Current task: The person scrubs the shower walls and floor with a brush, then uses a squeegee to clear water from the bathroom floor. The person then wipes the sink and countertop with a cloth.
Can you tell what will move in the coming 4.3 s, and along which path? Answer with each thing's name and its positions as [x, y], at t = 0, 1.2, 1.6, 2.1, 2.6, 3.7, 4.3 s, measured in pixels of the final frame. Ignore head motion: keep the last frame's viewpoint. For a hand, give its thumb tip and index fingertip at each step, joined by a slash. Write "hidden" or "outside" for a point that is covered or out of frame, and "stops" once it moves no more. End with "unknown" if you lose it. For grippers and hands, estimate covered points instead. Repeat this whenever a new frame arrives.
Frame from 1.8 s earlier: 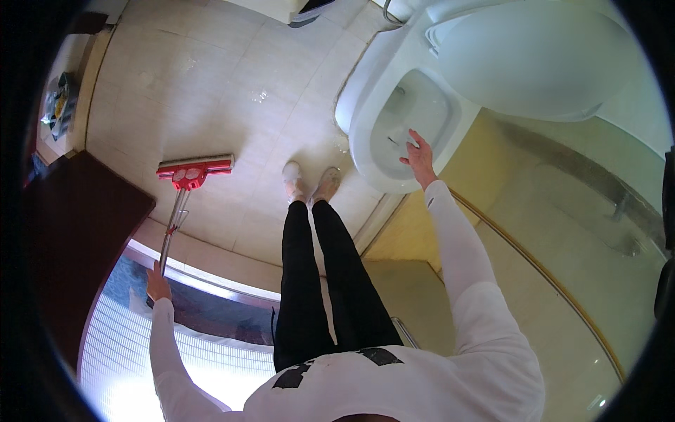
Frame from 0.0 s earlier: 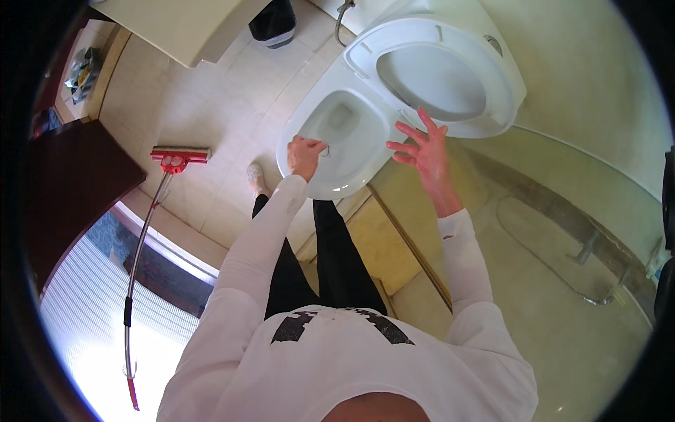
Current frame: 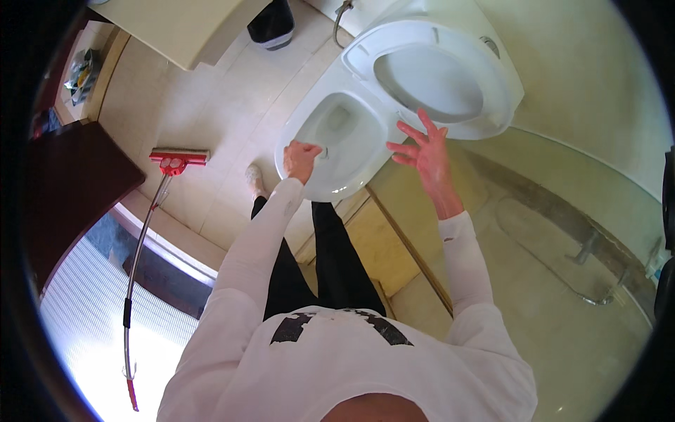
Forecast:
left hand: [322, 148]/[316, 150] [320, 134]/[324, 145] [323, 131]/[333, 145] [335, 155]/[343, 141] [334, 169]/[337, 154] [347, 184]/[337, 156] [347, 149]/[343, 128]
right hand: [440, 125]/[418, 115] [490, 40]/[502, 61] [496, 47]/[504, 63] [501, 49]/[507, 60] [508, 53]/[505, 59] [497, 39]/[501, 56] [505, 47]/[507, 59]

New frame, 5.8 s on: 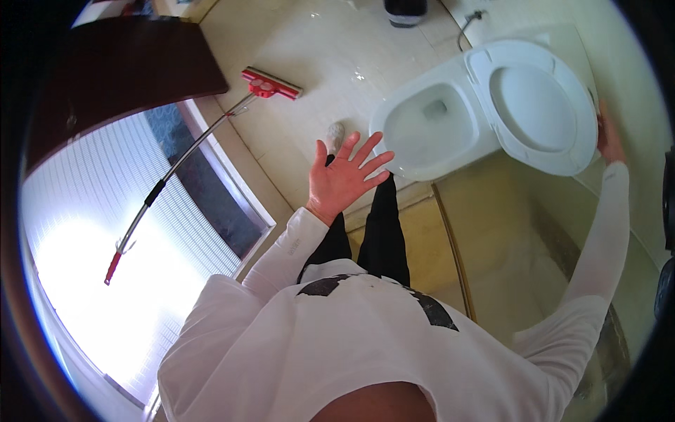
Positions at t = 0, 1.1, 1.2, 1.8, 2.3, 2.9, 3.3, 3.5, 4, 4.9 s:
red sponge mop with metal pole: [179, 162] [180, 158] [173, 157] [92, 174] [151, 61] [181, 15] [136, 16] [123, 11] hidden hidden
left hand: [322, 138]/[361, 132] [124, 223]/[122, 215] [111, 229]/[108, 220] [45, 263]/[49, 241] unknown
right hand: [603, 107]/[589, 110] [431, 174]/[427, 182] [427, 148]/[423, 158] [176, 122]/[163, 99] [177, 58]/[175, 52] [207, 20]/[209, 13] [162, 15]/[161, 10] [145, 4]/[141, 0] unknown

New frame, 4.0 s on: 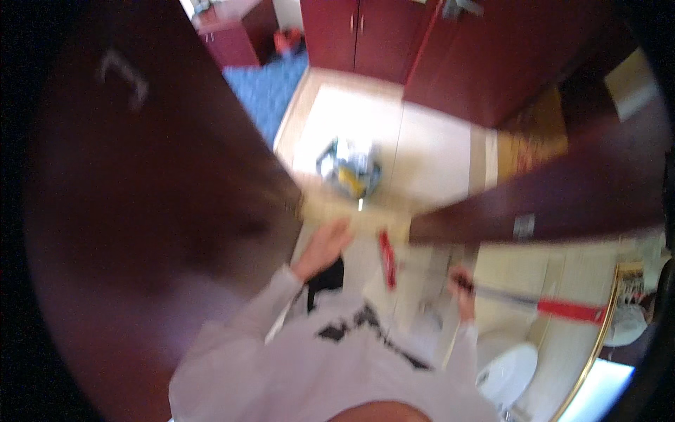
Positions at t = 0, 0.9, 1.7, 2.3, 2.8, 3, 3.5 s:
red sponge mop with metal pole: [464, 285] [502, 110] [533, 146] [537, 139] [512, 182] [518, 169] [525, 184]
left hand: [351, 238]/[349, 225] [323, 114]/[321, 113] [401, 80]/[397, 77] [462, 64]/[461, 65] [494, 58]/[494, 59] [502, 64]/[503, 65] [534, 88]/[534, 88]
right hand: [450, 280]/[454, 269] [511, 116]/[515, 118] [527, 164]/[525, 167] [522, 175]/[526, 179] [500, 217]/[501, 221] [504, 206]/[503, 209] [506, 198]/[502, 202]

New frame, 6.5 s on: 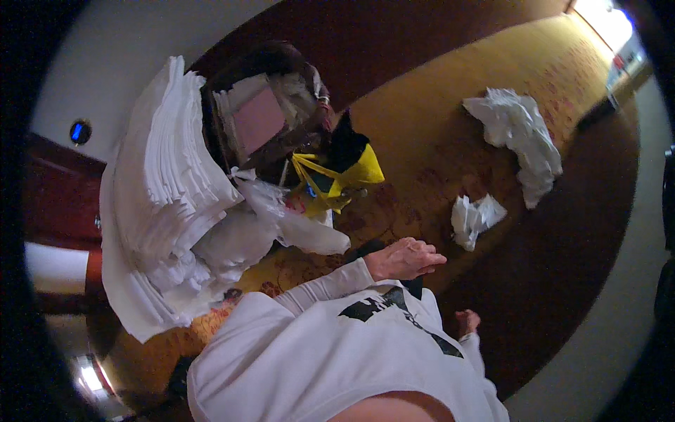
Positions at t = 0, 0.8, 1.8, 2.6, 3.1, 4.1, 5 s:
left hand: [428, 270]/[440, 261] [323, 47]/[309, 39] [285, 76]/[271, 87] [303, 78]/[302, 105] [301, 83]/[288, 104] [348, 114]/[342, 133] [335, 108]/[325, 114]
right hand: [464, 309]/[462, 313] [481, 183]/[481, 186] [325, 56]/[324, 58] [248, 106]/[250, 112] [224, 150]/[226, 151] [204, 156]/[207, 155] [188, 120]/[190, 122]

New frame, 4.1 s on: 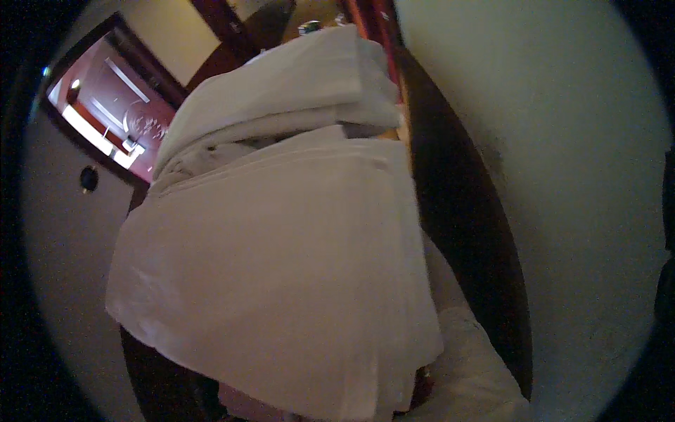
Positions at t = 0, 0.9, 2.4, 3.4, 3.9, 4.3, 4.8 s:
white cleaning cloth: hidden hidden hidden outside [182, 367] [152, 299] [162, 238]
left hand: outside/[228, 417] outside outside outside [181, 372]/[186, 365] [160, 305]/[165, 296] [168, 234]/[177, 231]
right hand: [409, 211]/[414, 211] [451, 204]/[452, 204] unknown

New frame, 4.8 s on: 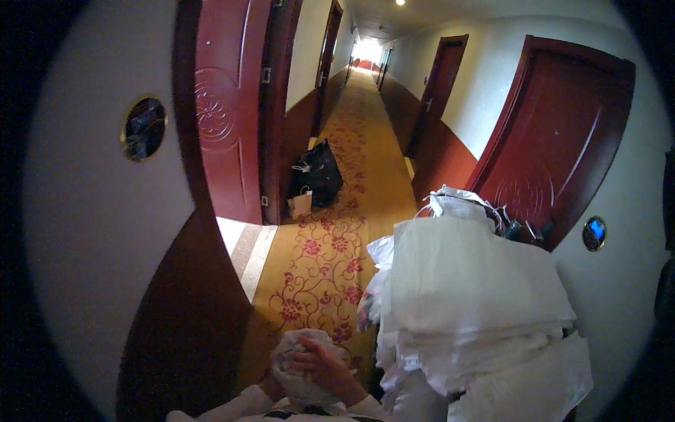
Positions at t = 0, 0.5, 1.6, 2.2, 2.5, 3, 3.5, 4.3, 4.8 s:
white cleaning cloth: [303, 364] [340, 275] [233, 156] [193, 138] [170, 131] [136, 126] [181, 105] [154, 109] [168, 112]
left hand: [303, 357]/[309, 352] [336, 263]/[340, 264] [225, 156]/[230, 155] [199, 131]/[194, 137] [160, 133]/[160, 139] [129, 146]/[131, 148] [130, 131]/[134, 133] [163, 99]/[165, 98] [171, 109]/[172, 108]
right hand: [318, 350]/[300, 340] [341, 270]/[338, 273] [239, 147]/[243, 140] [195, 134]/[193, 137] [170, 127]/[167, 129] [138, 123]/[137, 125] [177, 107]/[183, 104] [151, 114]/[152, 111] [165, 114]/[167, 112]

